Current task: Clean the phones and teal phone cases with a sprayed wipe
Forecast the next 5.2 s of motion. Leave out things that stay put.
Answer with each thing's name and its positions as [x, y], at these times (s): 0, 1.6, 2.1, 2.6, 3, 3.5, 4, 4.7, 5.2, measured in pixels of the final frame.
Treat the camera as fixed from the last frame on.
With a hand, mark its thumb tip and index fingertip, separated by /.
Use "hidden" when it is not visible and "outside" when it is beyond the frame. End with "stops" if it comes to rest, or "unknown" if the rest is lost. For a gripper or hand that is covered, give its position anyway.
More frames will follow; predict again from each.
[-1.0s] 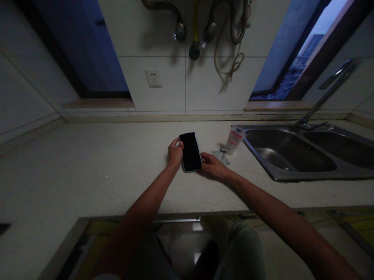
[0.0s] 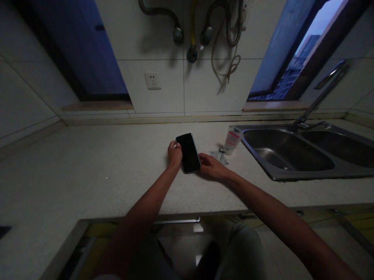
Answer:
left hand: [179, 143]/[180, 143] [177, 141]/[181, 143] [181, 142]/[183, 146] [201, 149]/[188, 144] [201, 153]/[189, 142] [204, 156]/[184, 140] [201, 159]/[181, 142] [204, 158]/[187, 137] [199, 159]/[194, 142]
right hand: [198, 170]/[191, 160] [198, 169]/[191, 159] [195, 168]/[192, 161] [199, 157]/[196, 152] [198, 158]/[192, 151] [199, 157]/[193, 149] [199, 161]/[195, 148] [201, 162]/[196, 149] [202, 164]/[194, 149]

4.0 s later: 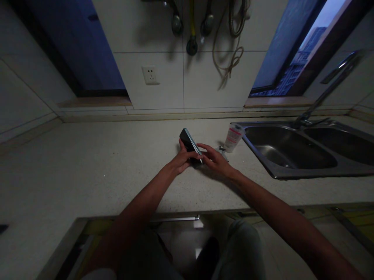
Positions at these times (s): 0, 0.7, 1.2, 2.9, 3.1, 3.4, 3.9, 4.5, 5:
black smartphone: [190, 145] [190, 147] [189, 149] [184, 151] [180, 150] [175, 148] [172, 152] stops
teal phone case: [193, 145] [193, 145] [193, 147] [203, 143] [203, 145] [202, 147] [196, 157] [192, 160] [193, 159]
left hand: [201, 157]/[180, 139] [203, 156]/[187, 134] [199, 157]/[193, 140] [192, 141]/[191, 145] unknown
right hand: [198, 159]/[195, 145] [200, 160]/[195, 146] [201, 162]/[194, 147] [213, 138]/[212, 145] [213, 140]/[214, 141] [208, 148]/[211, 142] [203, 158]/[202, 152] [197, 163]/[196, 159] [246, 129]/[258, 122]

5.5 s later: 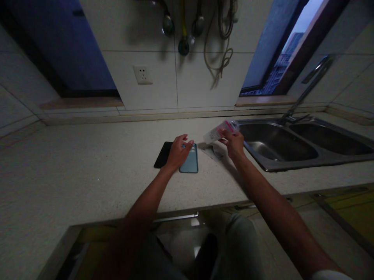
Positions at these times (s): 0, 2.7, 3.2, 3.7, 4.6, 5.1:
clear cleaner bottle with pink label: [220, 131] [231, 136] [232, 137] [233, 137] [229, 139] [227, 139]
small gray patterned wipe: [215, 152] [215, 152] [215, 152] [218, 150] [207, 156] [206, 159]
left hand: [192, 141]/[188, 136] [203, 150]/[205, 147] [211, 148]/[212, 150] [211, 146]/[212, 148] [199, 155]/[198, 156] [202, 151]/[199, 154]
right hand: [222, 129]/[223, 128] [233, 128]/[230, 131] unknown

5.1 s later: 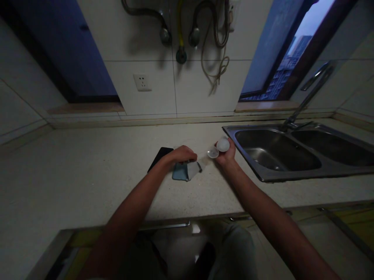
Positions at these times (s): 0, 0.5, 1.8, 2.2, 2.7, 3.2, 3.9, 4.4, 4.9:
clear cleaner bottle with pink label: [221, 146] hidden [204, 149] [203, 149] [204, 149] [205, 149] [217, 139] [215, 142] [201, 149]
small gray patterned wipe: [193, 169] [186, 150] [188, 158] [190, 159] [190, 160] [189, 160] [182, 158] stops
left hand: [195, 158]/[192, 161] [180, 145]/[185, 142] [183, 145]/[194, 145] [184, 146]/[197, 146] [185, 145]/[198, 146] [185, 146]/[197, 145] [181, 146]/[181, 149] [183, 148]/[184, 151] [184, 146]/[190, 152]

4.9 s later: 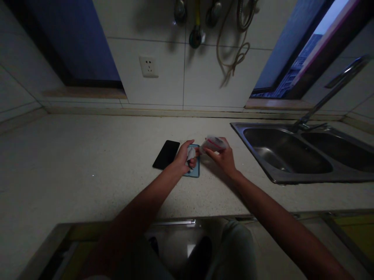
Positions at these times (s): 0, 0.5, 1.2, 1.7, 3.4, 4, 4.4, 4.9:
teal phone case: [193, 166] [193, 166] [193, 166] [193, 166] hidden [202, 164] [203, 167] [194, 158]
clear cleaner bottle with pink label: [213, 145] [218, 144] [233, 137] stops
small gray patterned wipe: [191, 155] [189, 154] [194, 155] [198, 156] [201, 153] [199, 149] [197, 150] [190, 168]
right hand: [205, 149]/[210, 141] [209, 147]/[213, 140] [224, 138]/[235, 132] [228, 143]/[233, 135] [204, 149]/[200, 148] [201, 152]/[200, 145] [197, 156]/[192, 147] [192, 175]/[186, 174]

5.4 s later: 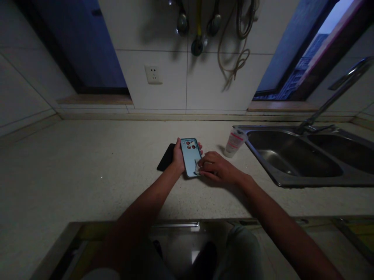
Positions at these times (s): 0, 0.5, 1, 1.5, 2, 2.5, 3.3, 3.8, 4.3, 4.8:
teal phone case: [191, 158] [199, 164] [205, 170] [200, 164] [192, 157] [200, 163] [194, 158] [201, 165] [205, 171] [205, 175]
small gray patterned wipe: [198, 167] [204, 154] [203, 153] [196, 166] [199, 168] [203, 156] [201, 169] [208, 156] [212, 152] [205, 154]
left hand: [181, 137]/[197, 142] [191, 141]/[202, 148] [199, 145]/[208, 154] [191, 141]/[205, 147] [181, 138]/[196, 140] [190, 139]/[203, 144] [182, 139]/[197, 139] [194, 141]/[206, 145] [201, 145]/[211, 154] [201, 146]/[217, 154]
right hand: [200, 174]/[198, 174] [205, 154]/[204, 155] [202, 150]/[201, 152] [195, 166]/[194, 168] [198, 170]/[199, 171] [202, 156]/[201, 157] [199, 173]/[202, 175] [206, 152]/[208, 155] [213, 144]/[211, 147] [205, 151]/[203, 148]

